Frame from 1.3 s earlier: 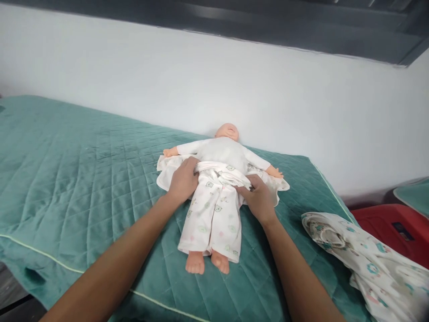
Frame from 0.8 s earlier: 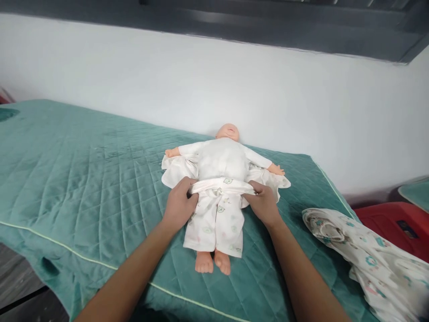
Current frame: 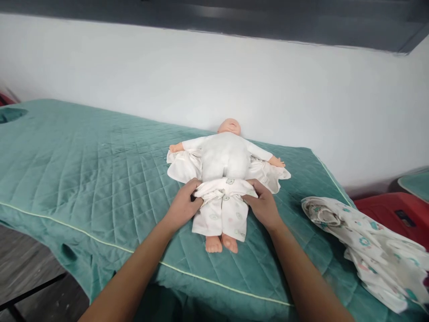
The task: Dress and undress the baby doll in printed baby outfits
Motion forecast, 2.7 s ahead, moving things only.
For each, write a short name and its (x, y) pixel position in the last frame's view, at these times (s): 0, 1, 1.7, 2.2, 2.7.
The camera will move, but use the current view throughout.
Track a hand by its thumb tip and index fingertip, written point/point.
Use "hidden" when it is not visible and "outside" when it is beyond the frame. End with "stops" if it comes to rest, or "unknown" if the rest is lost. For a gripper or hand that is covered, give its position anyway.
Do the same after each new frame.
white printed baby pants: (222, 207) (222, 215) (220, 223) (221, 296) outside
left hand: (198, 199)/(203, 196) (211, 226)/(205, 193) (211, 249)/(211, 210) (195, 308)/(204, 263) outside/(199, 277)
right hand: (243, 196)/(240, 189) (238, 214)/(237, 212) (223, 252)/(231, 227) outside/(231, 271) unknown

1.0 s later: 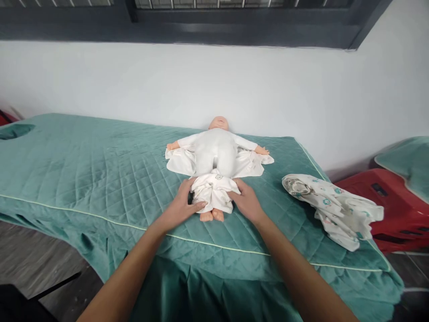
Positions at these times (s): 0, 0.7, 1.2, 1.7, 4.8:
white printed baby pants: (214, 193) (213, 198) (211, 238) (224, 245) hidden
baby doll with white body: (217, 148) (217, 148) (217, 148) (217, 148) (208, 137)
white printed baby shirt: (245, 164) (245, 164) (245, 164) (245, 164) (236, 159)
left hand: (205, 201)/(200, 178) (206, 219)/(205, 189) (194, 247)/(200, 223) (183, 229)/(191, 212) (181, 119)/(192, 129)
right hand: (227, 191)/(227, 190) (215, 217)/(221, 200) (226, 247)/(218, 222) unknown

